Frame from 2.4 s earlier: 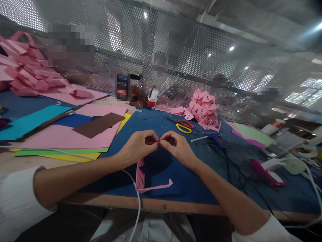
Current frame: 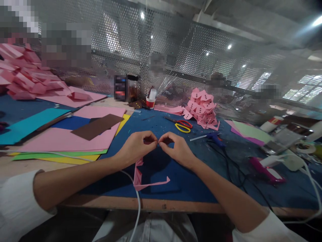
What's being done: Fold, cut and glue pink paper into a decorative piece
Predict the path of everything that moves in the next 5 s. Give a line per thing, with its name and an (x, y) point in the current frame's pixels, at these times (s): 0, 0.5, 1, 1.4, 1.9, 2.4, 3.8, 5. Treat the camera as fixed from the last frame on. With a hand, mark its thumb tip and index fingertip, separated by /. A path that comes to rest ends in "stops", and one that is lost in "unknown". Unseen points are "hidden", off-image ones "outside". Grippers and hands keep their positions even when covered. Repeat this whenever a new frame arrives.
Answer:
pink folded paper glasses: (138, 177) (139, 177) (138, 176) (138, 176) (139, 176) (139, 175) (147, 169) (157, 154)
left hand: (156, 143)/(158, 145) (156, 144)/(157, 145) (157, 142)/(158, 144) (157, 143)/(158, 145) (157, 141)/(157, 144) (156, 141)/(156, 144) (156, 133)/(155, 135) (150, 130)/(152, 129)
right hand: (161, 144)/(159, 143) (161, 145)/(160, 144) (161, 143)/(160, 143) (160, 144)/(160, 144) (160, 143)/(160, 143) (160, 143)/(159, 143) (172, 130)/(170, 129) (178, 127)/(176, 129)

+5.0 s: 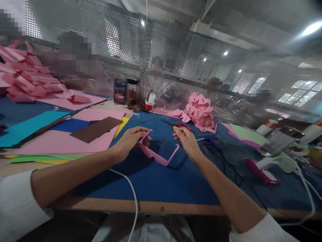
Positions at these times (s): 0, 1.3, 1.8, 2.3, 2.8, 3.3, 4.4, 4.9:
pink folded paper glasses: (155, 156) (156, 151) (155, 146) (156, 145) (153, 142) (154, 138) (159, 135) (153, 123)
left hand: (149, 132)/(151, 132) (148, 130)/(148, 129) (146, 128)/(146, 126) (144, 128)/(145, 126) (142, 128)/(143, 125) (143, 128)/(145, 127) (150, 130)/(149, 132) (143, 121)/(144, 120)
right hand: (176, 130)/(174, 132) (175, 130)/(171, 135) (175, 134)/(172, 130) (174, 133)/(173, 130) (172, 134)/(170, 131) (165, 140)/(165, 140) (179, 130)/(178, 128) (212, 141)/(218, 139)

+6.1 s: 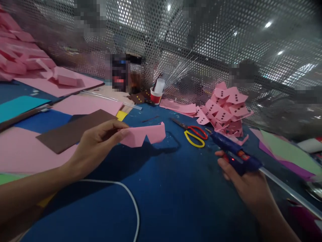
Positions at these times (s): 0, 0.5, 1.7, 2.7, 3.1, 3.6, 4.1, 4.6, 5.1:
pink folded paper glasses: (144, 134) (145, 136) (143, 143) stops
blue hot glue gun: (236, 152) (208, 168) (174, 177) stops
left hand: (129, 130)/(129, 131) (128, 134)/(132, 132) (127, 137)/(130, 137) stops
right hand: (220, 160)/(217, 155) (185, 177)/(184, 163) (166, 182)/(177, 189) stops

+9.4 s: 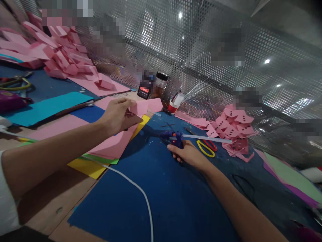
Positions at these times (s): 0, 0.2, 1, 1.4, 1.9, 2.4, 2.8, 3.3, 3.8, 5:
pink folded paper glasses: hidden hidden (168, 139) (168, 140) (169, 141) (168, 142) (169, 141) (169, 141) (169, 141) (173, 153)
blue hot glue gun: (172, 138) (176, 139) (202, 166) (199, 169) (195, 171) (195, 171) (197, 171) (197, 170) (197, 169) (219, 157)
tiny dark brown paper square: hidden hidden (179, 140) (179, 142) (178, 143) (177, 143) (178, 143) (178, 143) (178, 142) (183, 154)
right hand: (168, 146)/(171, 151) (170, 146)/(173, 151) (195, 174)/(194, 175) (195, 176)/(194, 172) (199, 182)/(193, 173) (198, 180)/(191, 171) (200, 182)/(193, 172) (199, 181)/(193, 173) (200, 181)/(194, 171) (200, 161)/(200, 161)

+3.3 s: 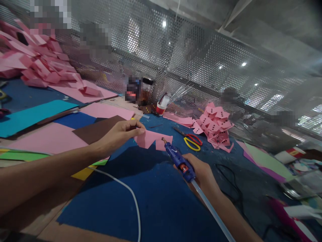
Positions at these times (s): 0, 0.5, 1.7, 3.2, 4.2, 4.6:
pink folded paper glasses: (154, 138) (154, 138) (158, 149) (151, 140) stops
blue hot glue gun: (180, 161) (181, 160) (197, 147) (182, 158) stops
tiny dark brown paper square: (163, 139) (163, 139) (168, 149) (158, 138) (159, 140) (159, 141)
left hand: (145, 130)/(144, 134) (145, 130)/(144, 133) (151, 139)/(149, 141) (150, 136)/(148, 139) (151, 139)/(148, 140) (151, 139)/(148, 141)
right hand: (183, 170)/(177, 164) (184, 170)/(178, 162) (181, 152)/(182, 153) (173, 164)/(176, 166) stops

